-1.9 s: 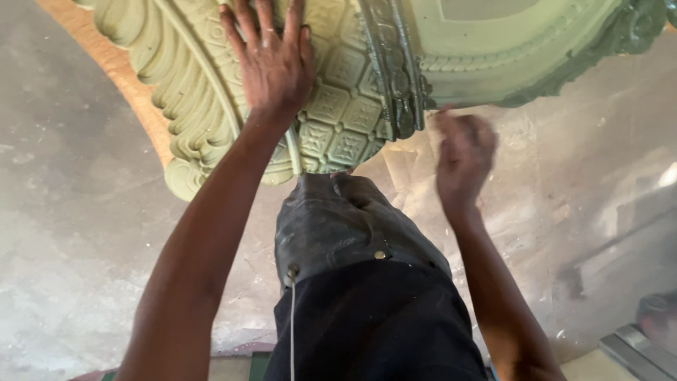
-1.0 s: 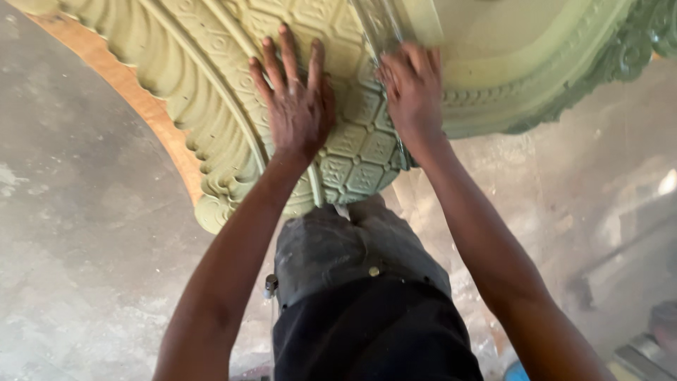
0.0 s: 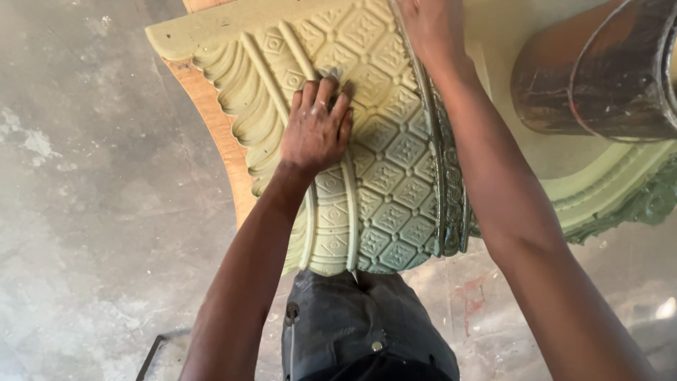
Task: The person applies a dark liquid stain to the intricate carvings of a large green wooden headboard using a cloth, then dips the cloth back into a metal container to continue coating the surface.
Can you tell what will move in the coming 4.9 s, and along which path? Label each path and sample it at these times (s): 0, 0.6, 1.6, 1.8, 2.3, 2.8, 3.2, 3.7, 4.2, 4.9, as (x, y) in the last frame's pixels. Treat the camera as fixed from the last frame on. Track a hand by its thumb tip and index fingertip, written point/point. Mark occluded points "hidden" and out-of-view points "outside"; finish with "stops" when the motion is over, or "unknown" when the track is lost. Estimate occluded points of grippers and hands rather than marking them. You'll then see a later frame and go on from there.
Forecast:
brown stain-soaked cloth: (450, 148) (446, 88) (662, 185) outside outside outside outside outside outside outside
dark metal can with wire handle: (603, 72) (603, 72) (603, 72) (603, 72) (603, 72) (665, 41) (659, 47) (640, 47) (621, 97) (621, 97)
small grey pad: (331, 77) (324, 87) (349, 86) (345, 87) (355, 111) hidden hidden hidden hidden (404, 73)
left hand: (349, 114)/(346, 91) (347, 119)/(342, 97) (364, 108)/(359, 79) (371, 115)/(359, 78) (388, 135)/(384, 99) (601, 68)/(596, 44) (581, 62)/(591, 50) (551, 38)/(565, 26) (551, 53)/(530, 41) (404, 108)/(408, 81)
right hand: (411, 11)/outside (452, 100)/(462, 72) outside outside outside outside outside/(674, 64) outside/(662, 86) outside outside

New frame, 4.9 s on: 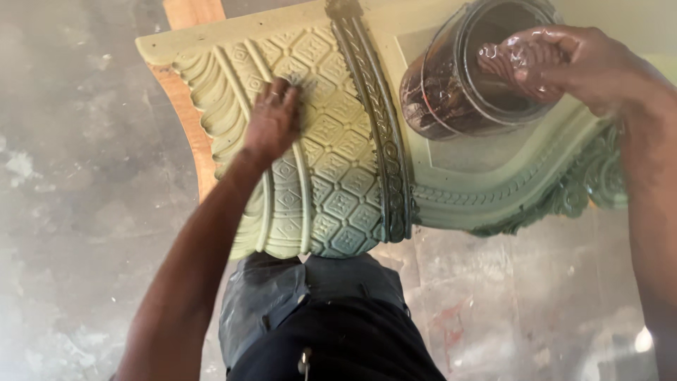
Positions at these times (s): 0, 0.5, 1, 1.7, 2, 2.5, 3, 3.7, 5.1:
brown stain-soaked cloth: (520, 66) (451, 168) (314, 83) (302, 49) (312, 44) (305, 53) (264, 62) (273, 104) (326, 105)
small grey pad: (293, 85) (251, 71) (235, 67) (227, 62) (225, 58) (214, 51) hidden hidden hidden
left hand: (298, 114)/(299, 91) (268, 104)/(271, 78) (247, 95)/(247, 67) (244, 95)/(241, 63) (241, 94)/(239, 60) (228, 86)/(222, 46) (229, 83)/(214, 40) (232, 79)/(224, 45) (235, 79)/(229, 48)
right hand: (516, 66)/(505, 52) (436, 176)/(454, 146) (332, 107)/(308, 76) (303, 74)/(289, 51) (322, 58)/(303, 42) (314, 75)/(297, 53) (272, 85)/(257, 61) (284, 117)/(269, 97) (344, 125)/(332, 92)

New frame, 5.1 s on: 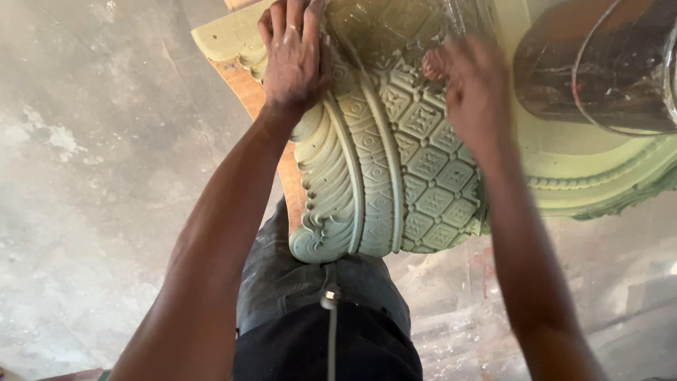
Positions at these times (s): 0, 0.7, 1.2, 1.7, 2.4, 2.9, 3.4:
brown stain-soaked cloth: (436, 64) (431, 62) (391, 45) (375, 61) (434, 103) (473, 131) outside
left hand: (324, 39)/outside (323, 32)/outside (323, 26)/outside (319, 22)/outside (315, 27)/outside (319, 25)/outside (322, 22)/outside
right hand: (456, 90)/(449, 46) (444, 94)/(433, 60) (410, 58)/(388, 45) (385, 58)/(373, 64) unknown

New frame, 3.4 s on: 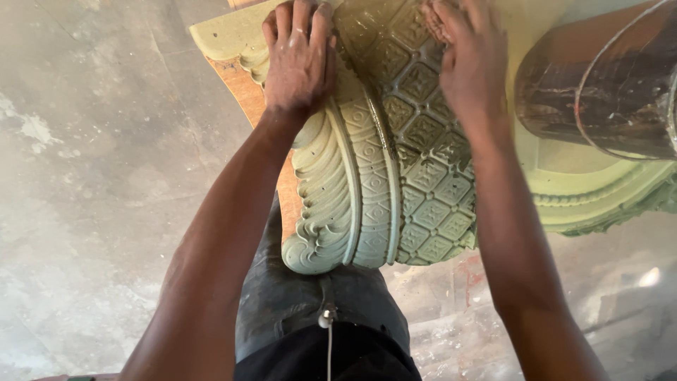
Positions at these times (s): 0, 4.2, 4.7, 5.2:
brown stain-soaked cloth: (436, 19) (461, 204) (557, 173) (675, 135)
left hand: (333, 41)/(324, 5) (336, 11)/outside (348, 16)/outside (347, 21)/outside
right hand: (450, 46)/(421, 13) (477, 224)/(475, 208) (621, 176)/(623, 156) (632, 170)/(640, 149)

